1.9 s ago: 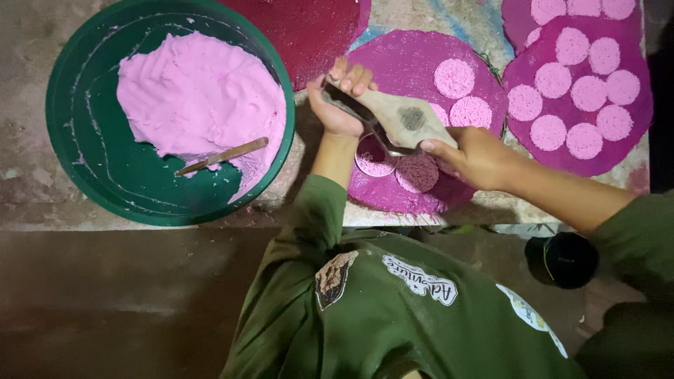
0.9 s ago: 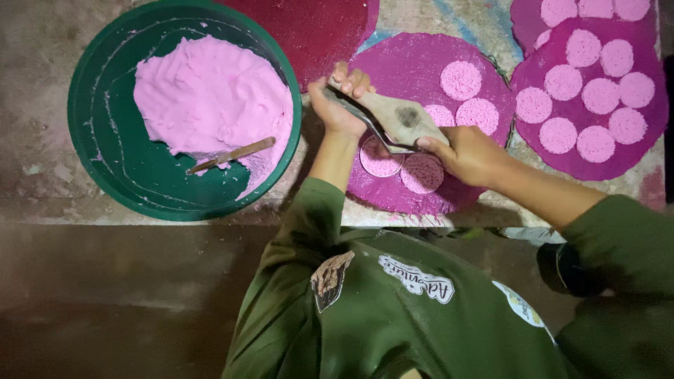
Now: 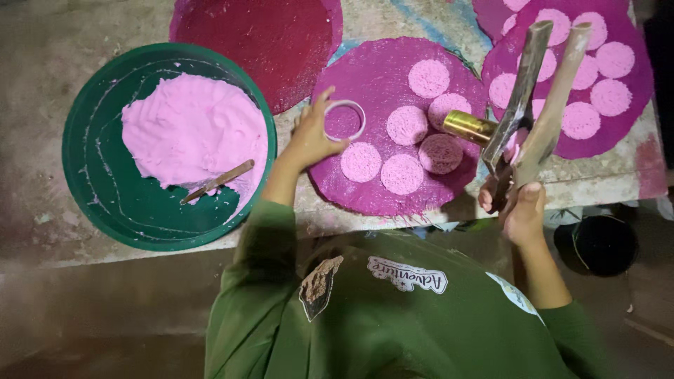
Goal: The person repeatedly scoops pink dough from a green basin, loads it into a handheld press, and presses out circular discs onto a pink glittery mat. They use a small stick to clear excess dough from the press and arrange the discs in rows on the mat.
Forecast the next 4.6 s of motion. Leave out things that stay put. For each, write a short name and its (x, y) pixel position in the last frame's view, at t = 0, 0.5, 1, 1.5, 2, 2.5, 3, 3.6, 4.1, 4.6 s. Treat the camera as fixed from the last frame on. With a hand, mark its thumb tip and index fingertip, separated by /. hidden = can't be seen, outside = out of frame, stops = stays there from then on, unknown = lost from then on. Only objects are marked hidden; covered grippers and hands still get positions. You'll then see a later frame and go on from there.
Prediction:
wooden dough press with brass cylinder: (516, 137) (506, 122) (500, 123) (520, 131) (487, 94) (581, 138) (558, 142) (339, 246) (217, 214) (201, 156)
white ring mold: (343, 120) (342, 112) (334, 109) (334, 109) (334, 109) (334, 109) (337, 148) (323, 137) stops
pink glittery round mat: (398, 126) (398, 126) (398, 126) (403, 125) (372, 96) (388, 121) (379, 109) stops
left hand: (347, 147)/(330, 91) (330, 143)/(347, 132) (337, 152)/(348, 139) (338, 150)/(331, 129) (318, 126)/(307, 107) (342, 173)/(316, 148) (345, 178)/(343, 165) (328, 232)/(349, 203) (200, 234)/(215, 209) (242, 184)/(242, 177)
right hand: (541, 189)/(500, 166) (533, 178)/(489, 159) (526, 177)/(486, 158) (520, 178)/(499, 170) (479, 115)/(456, 114) (561, 169)/(539, 148) (535, 187)/(509, 161) (368, 227)/(349, 181) (317, 206)/(329, 188) (225, 113)/(181, 76)

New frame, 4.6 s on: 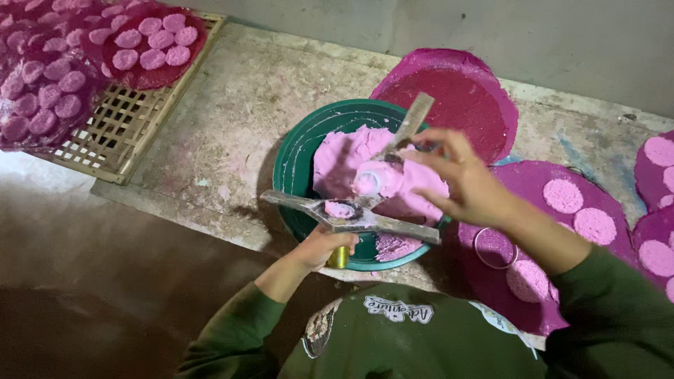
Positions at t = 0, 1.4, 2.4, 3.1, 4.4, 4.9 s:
wooden dough press with brass cylinder: (353, 208) (350, 198) (300, 215) (289, 211) (286, 240) (283, 231)
small wooden stick: hidden hidden (395, 204) (363, 182) stops
left hand: (356, 241)/(357, 235) (371, 209)/(351, 168) (319, 206)/(306, 194) (307, 210)/(302, 201) (304, 230)/(292, 222) (303, 220)/(279, 204)
right hand: (415, 192)/(406, 155) (375, 219)/(356, 205) (415, 203)/(421, 200) (451, 249)/(443, 224) (346, 285)/(315, 260) (381, 260)/(351, 235)

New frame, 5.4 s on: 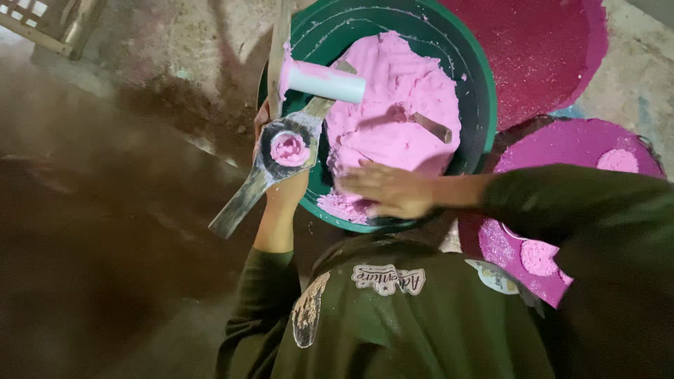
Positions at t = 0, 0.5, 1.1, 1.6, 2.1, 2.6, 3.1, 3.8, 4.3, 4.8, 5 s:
wooden dough press with brass cylinder: (290, 140) (294, 137) (283, 125) (286, 119) (285, 125) (285, 117) (280, 108) (281, 99) (332, 126) (335, 120) (352, 117)
small wooden stick: (430, 125) (430, 125) (430, 125) (430, 125) (430, 125) (430, 125) (430, 125) (378, 166) (461, 167) (430, 182) (401, 162)
left hand: (310, 144)/(293, 127) (318, 130)/(294, 104) (308, 125)/(275, 97) (311, 113)/(291, 92) (310, 120)/(279, 94) (309, 121)/(291, 109) (305, 103)/(286, 90) (306, 100)/(286, 86) (359, 133)/(341, 83) (355, 127)/(353, 95) (362, 137)/(360, 85)
right hand: (368, 214)/(341, 183) (371, 175)/(348, 158) (312, 152)/(301, 141) (380, 165)/(359, 155) (312, 164)/(302, 144) (336, 119)/(332, 109) (385, 124)/(383, 89) (395, 163)/(378, 146) (495, 150)/(470, 133) (485, 164)/(459, 144) (420, 151)/(418, 134)

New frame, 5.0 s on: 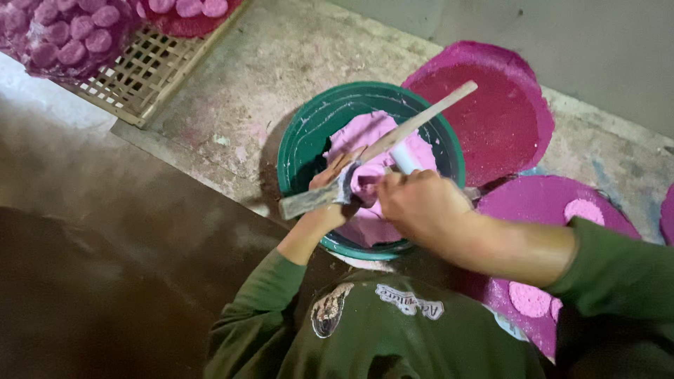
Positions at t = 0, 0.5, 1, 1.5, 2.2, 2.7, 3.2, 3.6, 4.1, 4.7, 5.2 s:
wooden dough press with brass cylinder: (353, 179) (324, 157) (322, 144) (405, 184) (530, 272) (582, 339) (638, 333) (603, 333) (581, 325) (555, 306) (531, 291)
pink glittery round mat: (553, 247) (553, 247) (553, 247) (553, 247) (553, 247) (553, 247) (538, 279) (596, 299) stops
small wooden stick: (374, 184) (361, 169) (373, 185) (381, 194) (390, 205) stops
left hand: (360, 195)/(358, 156) (340, 155)/(331, 133) (340, 146)/(314, 115) (388, 217)/(410, 204) (499, 269)/(492, 255) (527, 345)/(548, 320) (470, 231)/(472, 203) (511, 263)/(497, 216) (514, 235)/(527, 231) (487, 220)/(500, 226) (485, 202)/(491, 212)
right hand: (402, 199)/(400, 187) (394, 206)/(377, 173) (388, 197)/(381, 178) (496, 146)/(472, 80) (672, 299)/outside outside outside/(594, 365) outside/(578, 371) (627, 364)/outside (591, 340)/outside (560, 324)/(548, 351)

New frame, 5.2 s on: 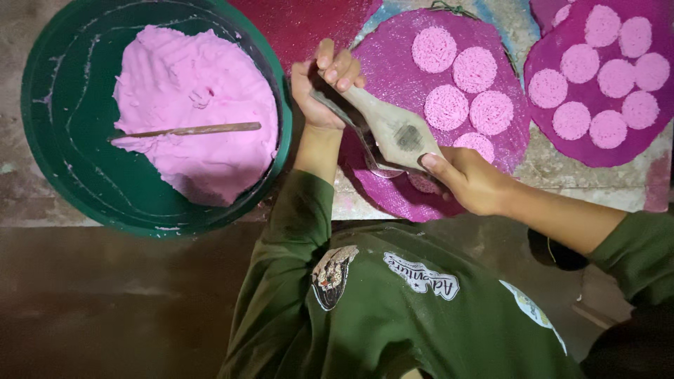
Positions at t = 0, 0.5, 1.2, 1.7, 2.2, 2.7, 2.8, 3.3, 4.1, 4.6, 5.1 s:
wooden dough press with brass cylinder: (394, 137) (407, 128) (529, 124) (575, 146) (443, 130) (402, 95) (411, 95) (398, 78) (407, 67) (492, 77) (546, 116)
white ring mold: (385, 161) (385, 161) (385, 155) (395, 104) (397, 108) stops
left hand: (310, 62)/(320, 70) (328, 56)/(339, 60) (382, 183)/(388, 117) (386, 134)/(385, 65) (345, 31)/(406, 37) (303, 30)/(329, 49) (319, 33)/(339, 52) (305, 7)/(324, 29) outside/(336, 16) (394, 134)/(403, 118) (394, 129)/(419, 108)
right hand: (427, 156)/(434, 183) (443, 145)/(447, 175) (574, 182)/(500, 148) (610, 207)/(554, 152) (483, 144)/(466, 180) (434, 106)/(446, 131) (443, 106)/(458, 128) (426, 96)/(433, 102) (433, 83)/(441, 91) (530, 139)/(490, 133) (563, 171)/(517, 151)

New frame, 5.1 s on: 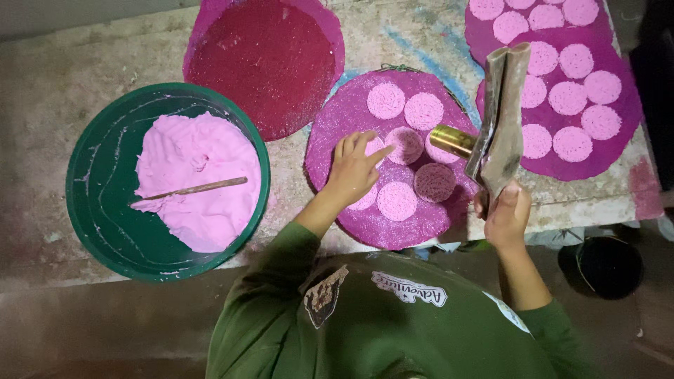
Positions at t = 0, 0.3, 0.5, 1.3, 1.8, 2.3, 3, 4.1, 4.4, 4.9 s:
wooden dough press with brass cylinder: (495, 142) (498, 147) (497, 144) (498, 139) (344, 263) (181, 248) (121, 223) (161, 207) (196, 202) (180, 198)
white ring mold: (368, 153) (366, 150) (367, 151) (349, 108) (344, 103) stops
small wooden stick: (192, 189) (192, 189) (192, 189) (192, 189) (192, 189) (192, 189) (179, 169) (205, 152) (202, 150) (196, 146)
left hand: (372, 171)/(390, 150) (368, 166)/(380, 150) (372, 167)/(381, 141) (364, 127)/(337, 78) (344, 279)/(359, 250) (141, 285)/(156, 264) (145, 216)/(133, 212) (193, 206)/(147, 178) (213, 199)/(196, 173) (202, 190)/(193, 172)
right hand: (517, 188)/(483, 175) (520, 192)/(484, 183) (519, 191)/(485, 181) (512, 196)/(480, 179) (406, 265)/(407, 210) (308, 237)/(322, 207) (197, 172)/(193, 166) (220, 151)/(222, 148) (187, 197)/(170, 191) (181, 189)/(175, 181)

